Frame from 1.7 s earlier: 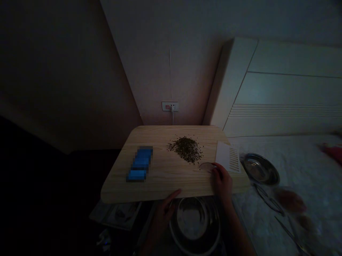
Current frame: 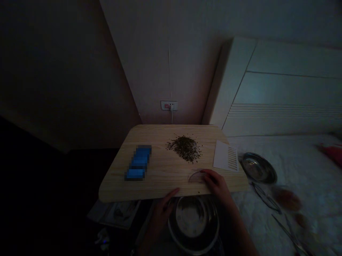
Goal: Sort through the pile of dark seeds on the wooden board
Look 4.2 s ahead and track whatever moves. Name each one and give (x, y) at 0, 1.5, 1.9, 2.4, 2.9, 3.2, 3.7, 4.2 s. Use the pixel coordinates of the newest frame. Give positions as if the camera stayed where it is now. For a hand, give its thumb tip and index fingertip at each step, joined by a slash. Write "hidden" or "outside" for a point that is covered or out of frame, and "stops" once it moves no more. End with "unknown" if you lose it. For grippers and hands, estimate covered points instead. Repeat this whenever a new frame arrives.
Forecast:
clear semicircular plastic scraper: (197, 177) (202, 162) (202, 162) (199, 164) (199, 164) (199, 164) (201, 162) (198, 164)
right hand: (206, 176)/(202, 171) (209, 166)/(206, 161) (210, 166)/(208, 160) (208, 167)/(205, 161) (208, 167)/(205, 162) (208, 167)/(205, 162) (208, 166)/(205, 159) (205, 169)/(199, 161)

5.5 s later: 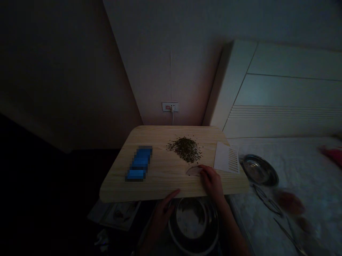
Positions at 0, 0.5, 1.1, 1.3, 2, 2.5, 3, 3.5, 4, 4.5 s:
clear semicircular plastic scraper: (195, 171) (194, 189) (204, 166) (205, 163) (203, 160) stops
right hand: (204, 172)/(199, 166) (201, 184)/(196, 180) (211, 171)/(210, 165) (211, 169)/(211, 163) (208, 165)/(207, 160) stops

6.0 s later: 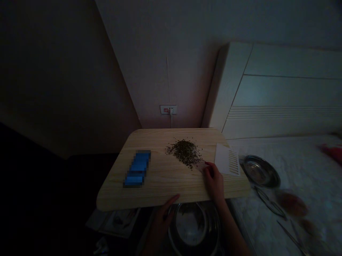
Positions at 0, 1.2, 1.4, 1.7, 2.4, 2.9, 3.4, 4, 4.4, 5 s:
clear semicircular plastic scraper: (202, 165) (201, 166) (201, 166) (200, 166) (197, 167) (197, 168) (196, 169) (194, 173) (195, 188) (199, 177)
right hand: (207, 169)/(206, 163) (207, 169)/(205, 163) (206, 170)/(204, 164) (207, 170)/(204, 164) (206, 170)/(203, 165) (204, 171)/(201, 166) (204, 172)/(200, 166) (203, 174)/(199, 169) (205, 186)/(200, 182) (208, 180)/(206, 174)

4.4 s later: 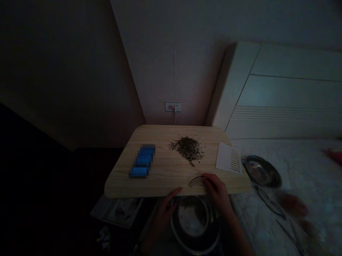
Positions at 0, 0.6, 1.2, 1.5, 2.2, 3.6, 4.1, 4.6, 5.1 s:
clear semicircular plastic scraper: (197, 182) (201, 172) (208, 163) (206, 164) (204, 165) (201, 169) (200, 170) stops
right hand: (207, 181)/(203, 177) (210, 175)/(208, 170) (215, 168)/(215, 162) (214, 169)/(213, 163) (213, 170)/(211, 164) (211, 171)/(207, 166) (209, 173)/(205, 167) stops

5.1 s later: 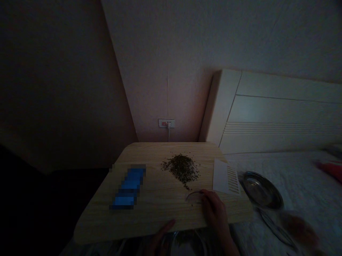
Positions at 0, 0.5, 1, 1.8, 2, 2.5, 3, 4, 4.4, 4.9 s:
clear semicircular plastic scraper: (194, 197) (195, 198) (196, 205) (194, 204) (197, 197) (201, 185) stops
right hand: (206, 198)/(201, 192) (206, 199)/(202, 193) (206, 205)/(201, 199) (205, 205)/(202, 198) (206, 200)/(204, 194) (209, 190)/(207, 185) (210, 192)/(207, 186) stops

